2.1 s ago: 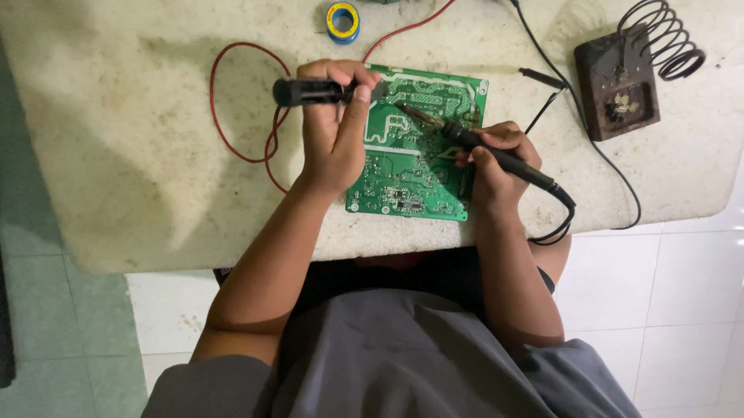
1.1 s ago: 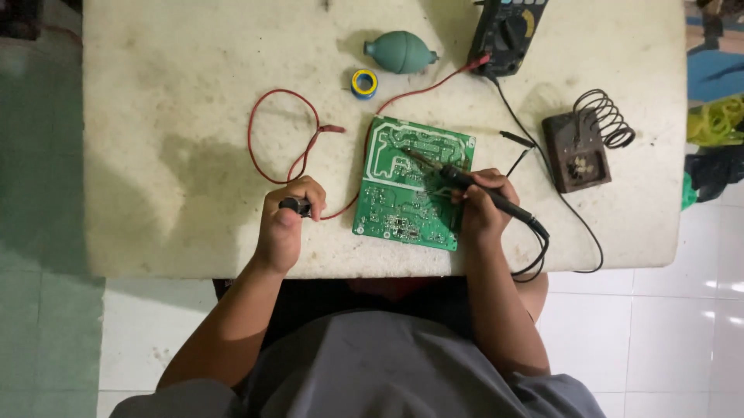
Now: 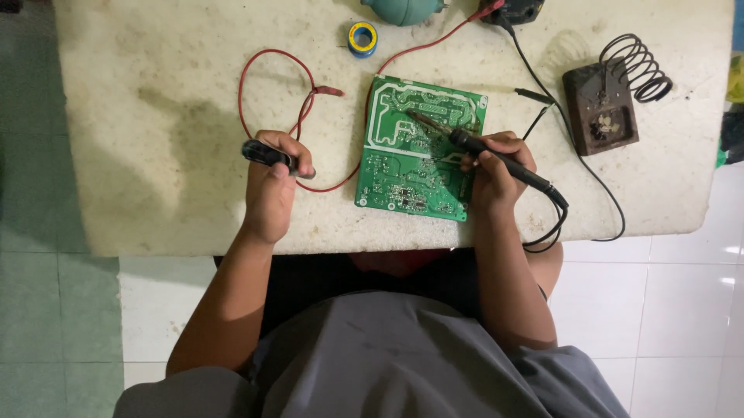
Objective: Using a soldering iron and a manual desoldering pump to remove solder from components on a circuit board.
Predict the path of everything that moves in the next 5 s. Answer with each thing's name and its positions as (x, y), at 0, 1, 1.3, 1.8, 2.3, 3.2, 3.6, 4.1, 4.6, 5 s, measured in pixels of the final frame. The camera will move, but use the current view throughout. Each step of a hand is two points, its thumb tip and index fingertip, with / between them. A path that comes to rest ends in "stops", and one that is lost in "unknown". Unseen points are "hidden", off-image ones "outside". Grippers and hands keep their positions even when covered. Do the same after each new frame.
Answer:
black soldering iron: (494, 157) (495, 157) (494, 158) (472, 153) (472, 152) (478, 154) (494, 156) stops
black desoldering pump: (277, 159) (233, 177) (281, 153) (320, 147) (324, 145) (317, 161) (276, 204) (279, 198) (286, 189) (277, 187)
left hand: (279, 162)/(290, 150) (251, 170)/(253, 164) (294, 147)/(288, 138) (332, 148)/(323, 133) (338, 147)/(327, 131) (331, 156)/(325, 150) (287, 230)/(303, 210) (247, 217)/(302, 212) (286, 192)/(308, 194) (275, 188)/(285, 175)
right hand: (482, 155)/(488, 152) (485, 156)/(490, 152) (476, 153)/(484, 146) (452, 149)/(465, 142) (454, 147)/(469, 140) (461, 147)/(473, 141) (482, 151)/(490, 148) stops

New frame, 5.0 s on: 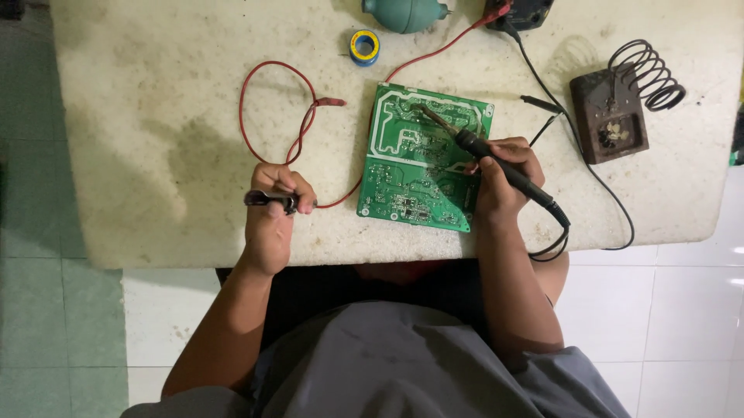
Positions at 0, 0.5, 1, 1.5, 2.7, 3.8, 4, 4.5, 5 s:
black soldering iron: (498, 161) (497, 162) (485, 153) (478, 155) (494, 155) (502, 158) stops
black desoldering pump: (277, 201) (247, 196) (295, 168) (329, 150) (338, 161) (344, 183) (343, 181) (323, 168) (303, 188)
left hand: (275, 203)/(286, 187) (268, 201)/(258, 184) (307, 173)/(289, 159) (343, 157)/(324, 142) (354, 170)/(337, 157) (362, 184)/(349, 172) (361, 181)/(348, 171) (337, 167)/(326, 152) (289, 217)/(333, 193)
right hand: (482, 158)/(492, 155) (483, 157)/(492, 155) (460, 151)/(475, 140) (454, 152)/(469, 145) (474, 151)/(487, 145) (491, 152)/(499, 150) stops

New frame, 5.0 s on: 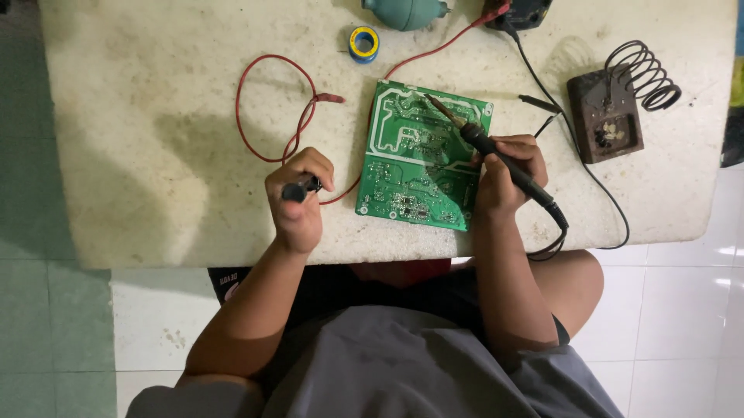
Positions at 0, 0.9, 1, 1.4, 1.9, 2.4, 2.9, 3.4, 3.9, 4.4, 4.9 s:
black soldering iron: (499, 158) (498, 160) (499, 160) (499, 160) (497, 160) (497, 159) (497, 162) (485, 155) (486, 155) (479, 156) (476, 159)
black desoldering pump: (302, 188) (301, 147) (300, 147) (293, 152) (283, 195) (281, 184) (281, 175) (349, 162) (351, 153) (342, 145) (340, 148)
left hand: (288, 218)/(332, 194) (309, 154)/(326, 172) (313, 152)/(326, 170) (309, 157)/(319, 170) (303, 191)/(285, 180) (306, 185)/(299, 171) (305, 175)/(284, 153) (368, 170)/(349, 159) (371, 158)/(358, 152) (363, 154)/(349, 152) (360, 153)/(342, 149)
right hand: (488, 154)/(497, 149) (488, 156)/(496, 151) (487, 156)/(497, 151) (486, 156)/(497, 151) (486, 156)/(495, 153) (486, 156)/(495, 153) (483, 157)/(493, 154) (465, 155)/(480, 148) (470, 152)/(481, 147) (459, 153)/(470, 145) (459, 157)/(473, 152)

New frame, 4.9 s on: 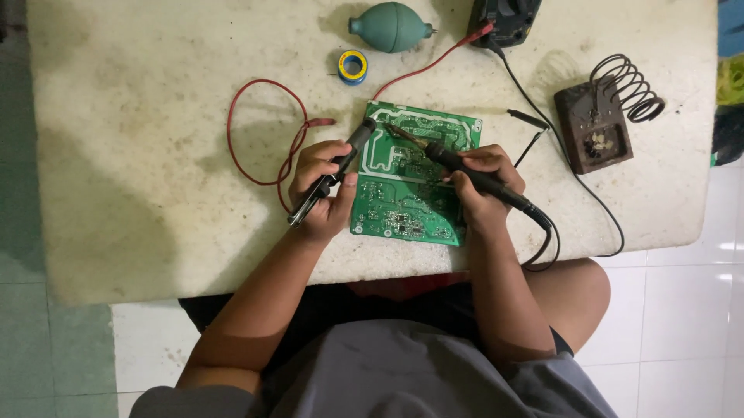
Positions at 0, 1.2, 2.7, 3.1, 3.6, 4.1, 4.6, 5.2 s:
black soldering iron: (470, 173) (467, 171) (477, 170) (475, 168) (476, 170) (479, 171) (479, 172) (509, 216)
black desoldering pump: (334, 170) (332, 166) (292, 211) (282, 187) (284, 190) (280, 200) (289, 188) (272, 196)
left hand: (354, 174)/(336, 171) (350, 165)/(336, 163) (255, 238)/(309, 225) (258, 192)/(308, 208) (271, 192)/(302, 208) (215, 215)/(296, 214) (290, 193)/(309, 199) (300, 194)/(298, 191)
right hand: (453, 172)/(466, 166) (449, 168)/(462, 162) (463, 167)/(474, 163) (459, 167)/(470, 162) (461, 167)/(473, 162) (465, 168)/(474, 163) (465, 169)/(474, 164) (507, 220)/(512, 208)

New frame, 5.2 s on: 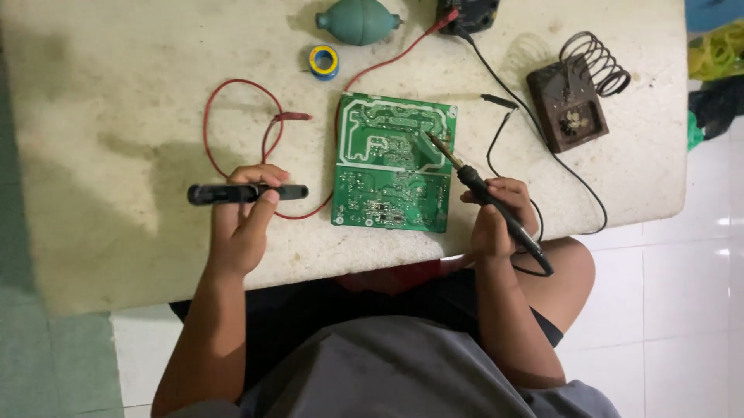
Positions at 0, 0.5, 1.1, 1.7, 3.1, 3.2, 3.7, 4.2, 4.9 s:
black soldering iron: (487, 200) (496, 197) (493, 191) (493, 190) (502, 195) (504, 196) (561, 206) (644, 172) (628, 119)
black desoldering pump: (248, 194) (266, 212) (370, 117) (376, 115) (199, 122) (148, 105) (170, 103) stops
left hand: (276, 190)/(274, 187) (296, 209)/(282, 191) (387, 123)/(385, 109) (393, 119)/(388, 104) (185, 114)/(194, 109) (118, 100)/(146, 99) (146, 99)/(154, 97) (148, 100)/(164, 99) (149, 95)/(164, 106)
right hand: (485, 204)/(490, 192) (480, 186)/(489, 185) (483, 184)/(492, 184) (485, 183)/(492, 182) (509, 199)/(502, 192) (513, 200)/(504, 193) (574, 216)/(567, 210) (655, 167)/(652, 172) (627, 93)/(627, 96)

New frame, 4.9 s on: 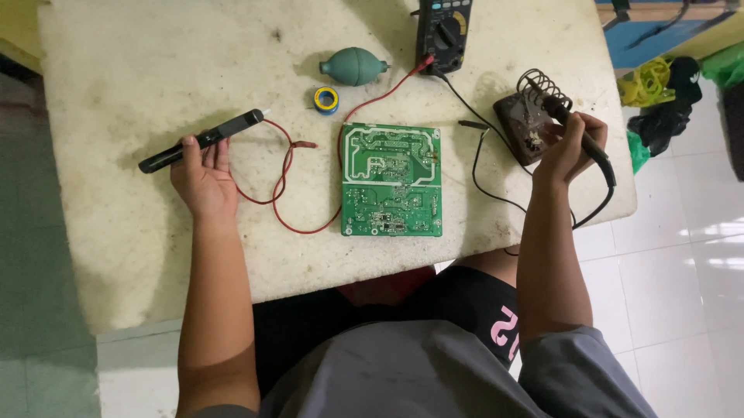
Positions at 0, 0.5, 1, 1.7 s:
black desoldering pump: (203, 140) (204, 141) (188, 131) (240, 80)
left hand: (185, 132)/(195, 141) (186, 132)/(193, 139) (168, 123)/(177, 134) (231, 61)/(237, 90)
right hand: (575, 113)/(576, 116) (572, 122)/(576, 134) (534, 149)/(557, 144) (498, 198)/(506, 194)

